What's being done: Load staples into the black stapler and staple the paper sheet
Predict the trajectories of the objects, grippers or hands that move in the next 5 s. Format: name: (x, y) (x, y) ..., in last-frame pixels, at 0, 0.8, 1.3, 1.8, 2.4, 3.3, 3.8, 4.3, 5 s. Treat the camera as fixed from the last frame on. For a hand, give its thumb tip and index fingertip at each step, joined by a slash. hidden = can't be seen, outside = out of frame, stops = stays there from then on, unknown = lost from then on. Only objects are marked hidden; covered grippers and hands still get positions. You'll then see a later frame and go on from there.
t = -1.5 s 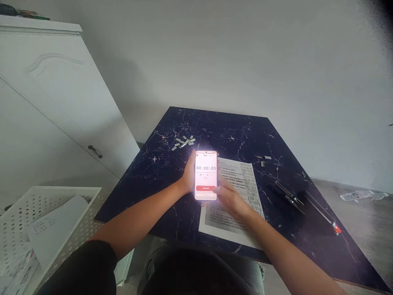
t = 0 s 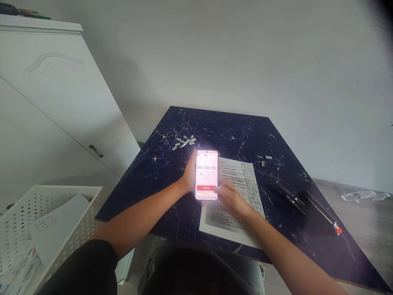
smartphone: (207, 175) outside hidden hidden hidden hidden hidden hidden hidden
black stapler: (311, 211) (311, 211) (311, 211) (311, 211) (311, 211) (303, 194) (247, 165) (242, 172) (237, 174)
printed paper sheet: (233, 201) (233, 201) (233, 201) (233, 201) (229, 189) (211, 184) (218, 185) stops
left hand: (196, 148)/(218, 155) outside unknown
right hand: (212, 189)/(204, 172) (212, 189)/(202, 182) unknown

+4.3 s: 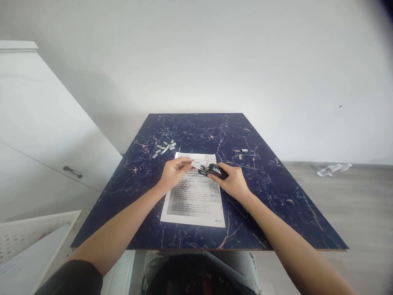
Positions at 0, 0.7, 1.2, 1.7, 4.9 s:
black stapler: (214, 171) (210, 174) (211, 170) (213, 170) (287, 197)
left hand: (192, 166)/(193, 161) (201, 175)/(203, 171) (192, 165)/(193, 163) (188, 161)/(190, 158) unknown
right hand: (210, 175)/(213, 171) (206, 179)/(211, 177) (209, 175)/(215, 175) (211, 174)/(217, 174) (288, 198)/(292, 195)

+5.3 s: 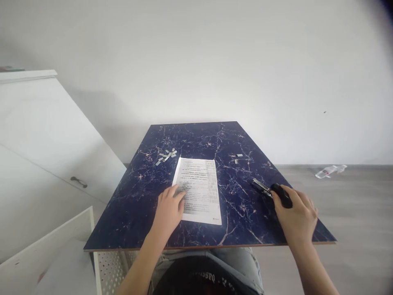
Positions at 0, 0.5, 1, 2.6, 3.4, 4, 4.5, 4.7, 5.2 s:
black stapler: (276, 193) (278, 193) (279, 192) (272, 190) (217, 169) stops
printed paper sheet: (196, 188) (202, 190) (201, 189) hidden (167, 211) stops
strip of staples: hidden hidden (167, 156) hidden (196, 165) (204, 169) stops
left hand: (181, 198)/(186, 193) (183, 179)/(183, 176) (167, 160)/(168, 157) unknown
right hand: (276, 191)/(282, 185) (276, 191)/(281, 185) (274, 192)/(283, 191) (267, 193)/(274, 192) (216, 174)/(220, 171) stops

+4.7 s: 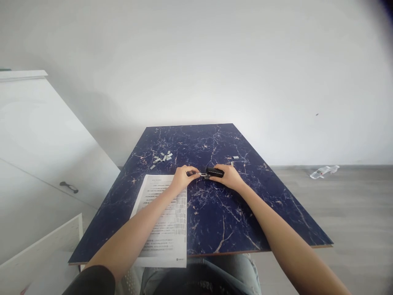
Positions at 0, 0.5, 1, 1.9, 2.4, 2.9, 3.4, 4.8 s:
right hand: (211, 178)/(214, 174) (211, 178)/(215, 174) (211, 178)/(214, 174) (214, 172)/(212, 168) (218, 163)/(210, 167) (219, 165)/(212, 165) (227, 172)/(221, 168) (225, 168)/(224, 168)

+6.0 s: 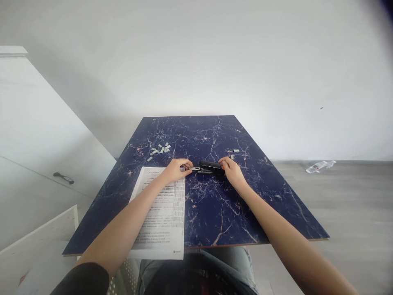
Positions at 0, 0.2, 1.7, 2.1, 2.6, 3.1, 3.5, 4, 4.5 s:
printed paper sheet: (157, 211) (157, 211) (157, 211) (158, 211) (156, 208) (172, 201) (176, 197) (163, 205) (172, 196)
left hand: (193, 171)/(194, 167) (193, 172)/(194, 167) (198, 171)/(196, 165) (183, 172)/(184, 164) (172, 171)/(173, 168) (184, 161)/(181, 163) (188, 159)/(184, 162) (182, 165)/(178, 167) (183, 158)/(180, 162)
right hand: (223, 162)/(219, 164) (223, 165)/(220, 164) (212, 172)/(211, 164) (212, 172)/(211, 164) (215, 170)/(211, 162) (217, 167)/(215, 158) (213, 167)/(208, 158) (220, 164)/(214, 158) (215, 164)/(210, 157)

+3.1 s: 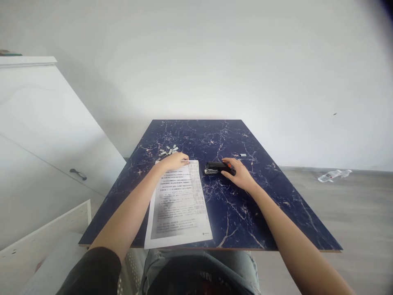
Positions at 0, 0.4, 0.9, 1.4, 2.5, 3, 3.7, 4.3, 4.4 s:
black stapler: (217, 168) (217, 168) (221, 166) (221, 167) (226, 175) (227, 176) (226, 176) (221, 176) (221, 175)
printed paper sheet: (179, 201) (182, 198) (170, 204) (179, 197) (192, 172) (193, 176) (192, 171) stops
left hand: (191, 163)/(188, 165) (195, 161)/(191, 164) (188, 167)/(185, 169) (190, 160)/(187, 164) (193, 140)/(192, 144) (202, 151)/(203, 148) (217, 187)/(217, 170) stops
right hand: (224, 171)/(222, 161) (220, 170)/(215, 161) (227, 167)/(221, 161) (222, 168)/(217, 160) (223, 177)/(218, 170) (224, 178)/(218, 172) (225, 178)/(218, 172) (222, 163)/(218, 165) (222, 164)/(218, 166)

